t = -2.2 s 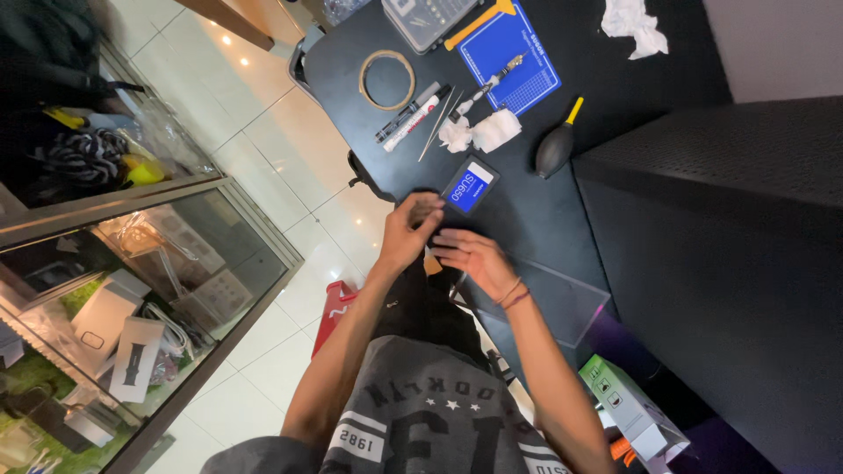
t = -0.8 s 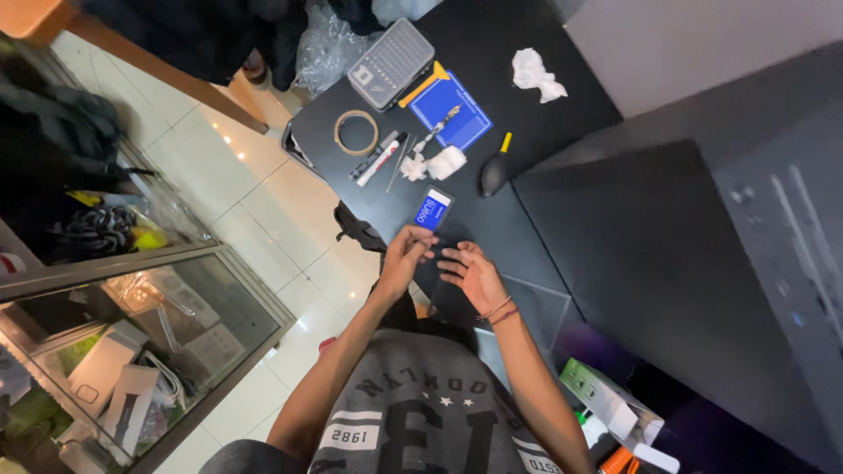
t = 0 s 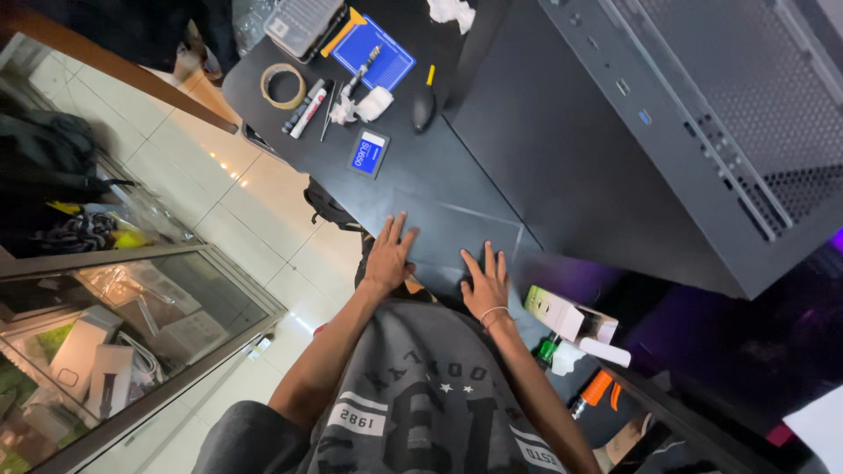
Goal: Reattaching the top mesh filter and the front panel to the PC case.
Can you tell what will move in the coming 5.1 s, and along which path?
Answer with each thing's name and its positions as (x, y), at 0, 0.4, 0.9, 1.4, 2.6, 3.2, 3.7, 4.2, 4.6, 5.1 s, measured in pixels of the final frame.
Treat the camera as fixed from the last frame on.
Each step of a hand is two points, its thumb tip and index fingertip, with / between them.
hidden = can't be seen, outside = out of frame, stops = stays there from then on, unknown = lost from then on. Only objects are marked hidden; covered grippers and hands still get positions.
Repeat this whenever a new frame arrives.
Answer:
left hand: (411, 267)/(416, 230) (420, 276)/(422, 227) (421, 275)/(423, 223) (421, 276)/(407, 220) (376, 204)/(340, 177) (335, 209)/(314, 190) (353, 204)/(354, 193) (347, 187)/(354, 177) (343, 196)/(353, 192) (315, 202)/(325, 197)
right hand: (464, 284)/(463, 253) (469, 288)/(466, 263) (465, 292)/(478, 261) (461, 299)/(485, 258) (456, 297)/(475, 260) (414, 210)/(421, 179) (383, 199)/(381, 175) (371, 227)/(366, 208) (372, 222)/(367, 202) (338, 255)/(328, 238)

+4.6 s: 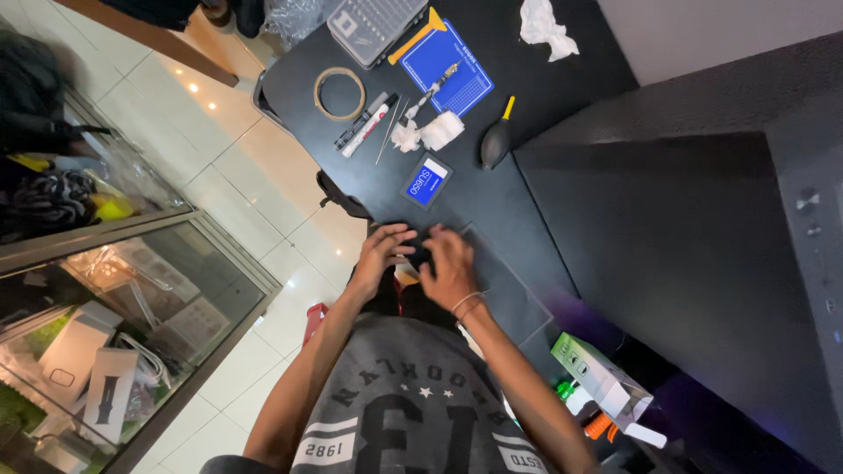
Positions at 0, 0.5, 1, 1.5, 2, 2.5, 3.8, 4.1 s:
black mesh dust filter: (493, 292) (493, 292) (493, 292) (484, 296) (489, 295) (497, 306) (491, 310) (499, 312)
left hand: (399, 236)/(406, 227) (366, 237)/(374, 226) (344, 252)/(352, 241) (398, 258)/(406, 251) (463, 302)/(464, 290) (453, 294)/(452, 270) (438, 280)/(434, 270) (434, 291)/(433, 269)
right hand: (424, 263)/(424, 243) (386, 296)/(378, 278) (389, 261)/(383, 246) (430, 277)/(431, 266) (487, 321)/(492, 314) (519, 346)/(536, 335) (561, 333)/(552, 337) (540, 342)/(563, 323)

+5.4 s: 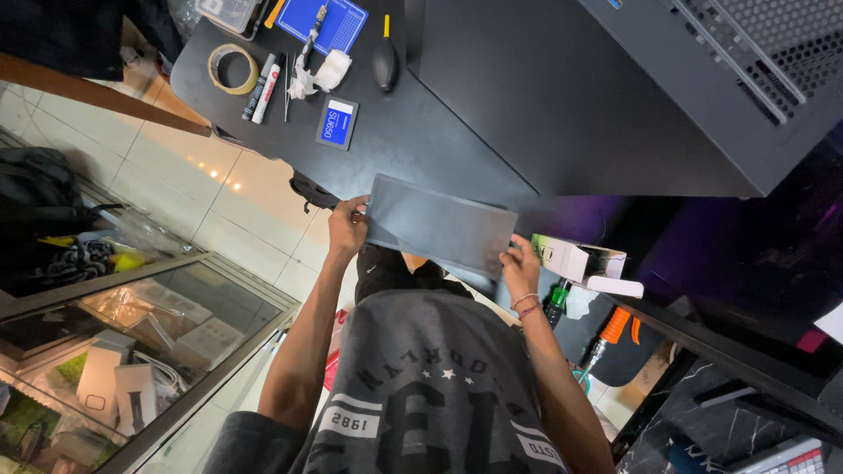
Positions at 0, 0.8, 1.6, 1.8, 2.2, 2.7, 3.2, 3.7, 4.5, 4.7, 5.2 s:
black mesh dust filter: (439, 228) (442, 215) (443, 213) (440, 213) (441, 212) (441, 211) (448, 212) stops
left hand: (359, 217)/(367, 198) (375, 212)/(378, 191) (390, 223)/(401, 208) (407, 237)/(415, 223) (416, 248)/(420, 220) (416, 250)/(421, 223) (406, 244)/(414, 226) (370, 233)/(368, 240) (505, 302)/(509, 295) (530, 329)/(536, 319) (565, 342)/(569, 332)
right hand: (502, 252)/(510, 237) (491, 257)/(512, 239) (479, 260)/(495, 233) (472, 264)/(473, 239) (470, 267)/(471, 246) (471, 267)/(471, 248) (458, 254)/(458, 249) (445, 253)/(440, 261) (545, 324)/(549, 313) (593, 341)/(600, 331) (585, 342)/(607, 334)

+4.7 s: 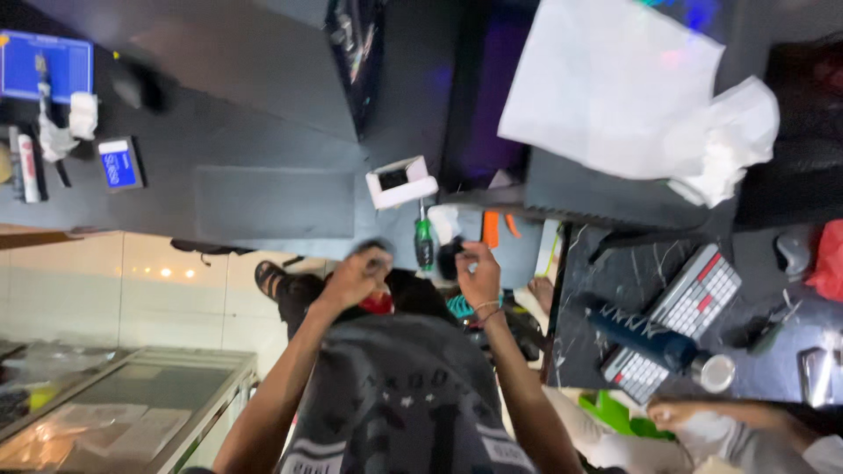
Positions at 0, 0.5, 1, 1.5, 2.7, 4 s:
orange air blow gun: (491, 229) (479, 235) (484, 290) (405, 295) (288, 231) (309, 243)
left hand: (386, 273)/(391, 262) (431, 269)/(433, 259) (429, 272)/(427, 261) (364, 269)/(363, 251) (224, 238)/(196, 225) (221, 242)/(194, 218)
right hand: (462, 256)/(464, 245) (471, 260)/(488, 244) (476, 306)/(488, 292) (405, 313)/(417, 293) (292, 251)/(315, 261) (322, 275)/(339, 278)

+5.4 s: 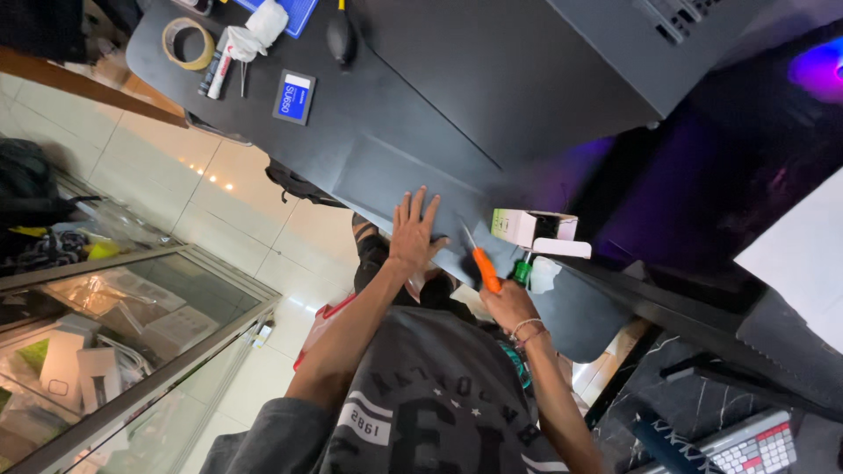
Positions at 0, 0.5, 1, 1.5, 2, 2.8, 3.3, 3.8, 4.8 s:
black mesh dust filter: (406, 198) (406, 191) (404, 189) (406, 187) (402, 185) (408, 195) (400, 194) (397, 197) (383, 202)
orange air blow gun: (485, 269) (495, 291) (472, 259) (427, 219) (409, 216) (435, 240) (438, 249) (454, 255) (438, 254)
left hand: (447, 243)/(438, 198) (438, 238)/(435, 201) (396, 215)/(387, 182) (370, 203)/(370, 178) (348, 190)/(339, 161) (343, 188)/(344, 176) (328, 200)/(331, 193) (318, 195)/(320, 189) (321, 186)/(324, 174)
right hand: (480, 298)/(483, 306) (496, 320)/(505, 333) (470, 288)/(478, 296) (423, 245)/(433, 256) (409, 239)/(423, 255) (435, 268)/(442, 277) (433, 276)/(443, 284) (450, 284)/(453, 285) (442, 286)/(447, 290)

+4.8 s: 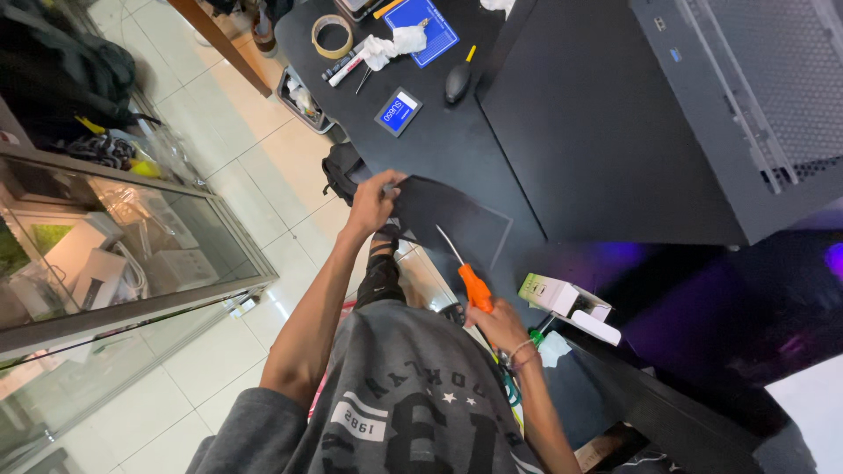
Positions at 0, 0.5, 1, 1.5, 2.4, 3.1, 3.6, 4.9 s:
orange air blow gun: (474, 287) (464, 288) (470, 286) (494, 293) (501, 290) (516, 285) (506, 278) (501, 249)
left hand: (398, 187)/(406, 178) (407, 189)/(414, 180) (402, 188)/(410, 177) (420, 213)/(430, 174) (448, 201)/(452, 194) (432, 188)/(434, 182) (433, 189)/(440, 183) (425, 191)/(424, 185)
right hand: (468, 316)/(469, 322) (458, 311)/(462, 325) (465, 312)/(467, 321) (480, 316)/(481, 325) (487, 306)/(484, 310) (496, 308)/(494, 303) (487, 299)/(491, 294) (478, 272)/(478, 269)

